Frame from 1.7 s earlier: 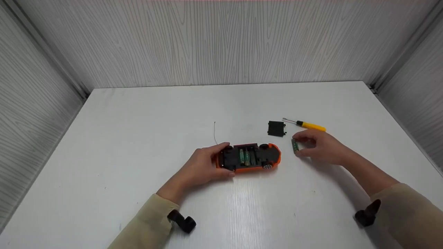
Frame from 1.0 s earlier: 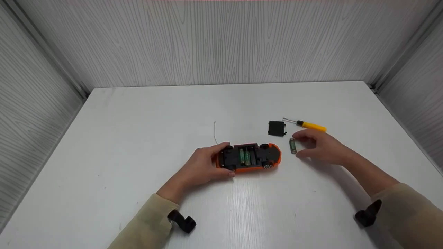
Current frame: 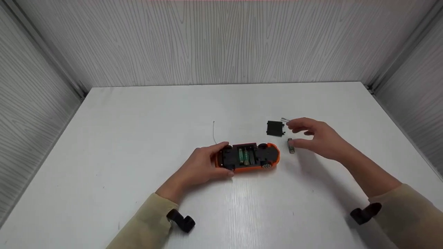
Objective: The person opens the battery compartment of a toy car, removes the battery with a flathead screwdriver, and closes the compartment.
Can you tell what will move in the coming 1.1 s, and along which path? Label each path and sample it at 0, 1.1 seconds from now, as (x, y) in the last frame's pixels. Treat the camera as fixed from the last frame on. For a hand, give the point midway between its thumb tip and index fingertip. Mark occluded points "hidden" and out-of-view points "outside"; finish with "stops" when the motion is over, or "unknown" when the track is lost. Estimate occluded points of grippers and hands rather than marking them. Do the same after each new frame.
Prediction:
right hand: (284, 132) (245, 151)

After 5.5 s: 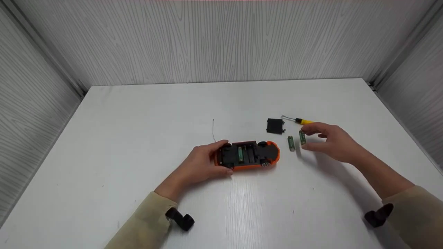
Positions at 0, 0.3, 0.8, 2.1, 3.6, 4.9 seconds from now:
right hand: (299, 136) (298, 137) (296, 140) (294, 141) (296, 133) (240, 147)

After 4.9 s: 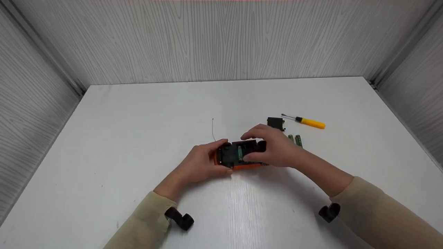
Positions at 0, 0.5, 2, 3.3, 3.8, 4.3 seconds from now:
green AA battery: (240, 152) (240, 152) (241, 154) (243, 148) (256, 138) (284, 130)
right hand: (240, 146) (238, 150) (238, 153) (239, 148) (252, 137) (280, 129)

